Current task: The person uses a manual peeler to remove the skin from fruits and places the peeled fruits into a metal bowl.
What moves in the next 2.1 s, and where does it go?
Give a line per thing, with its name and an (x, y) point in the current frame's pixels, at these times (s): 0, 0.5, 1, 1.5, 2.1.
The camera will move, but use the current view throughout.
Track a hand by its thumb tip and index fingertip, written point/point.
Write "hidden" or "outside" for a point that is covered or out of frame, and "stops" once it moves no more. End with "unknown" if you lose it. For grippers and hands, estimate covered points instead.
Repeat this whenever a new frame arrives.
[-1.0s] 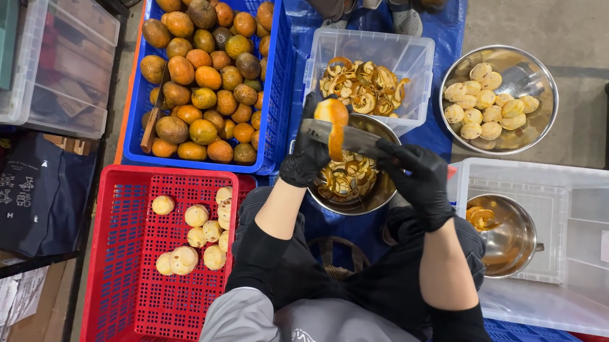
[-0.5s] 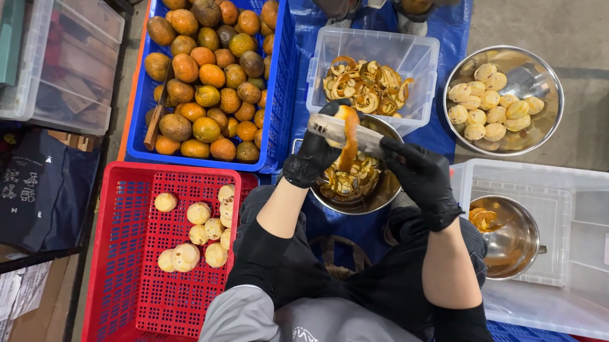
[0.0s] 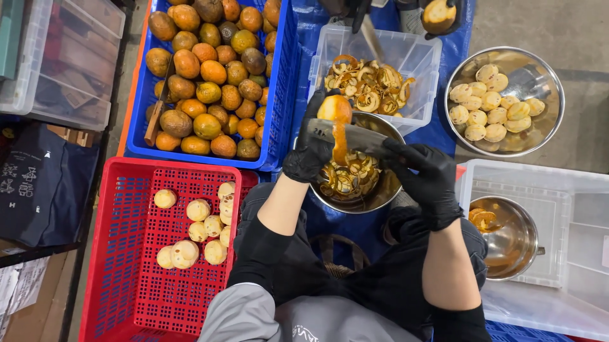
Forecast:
partly peeled orange: (335, 111) (348, 121) (334, 107) (349, 117) (347, 112)
left hand: (317, 99)/(336, 98) (326, 99)/(344, 99) (342, 100)/(348, 90) (335, 105)/(346, 95) (326, 101)/(339, 94)

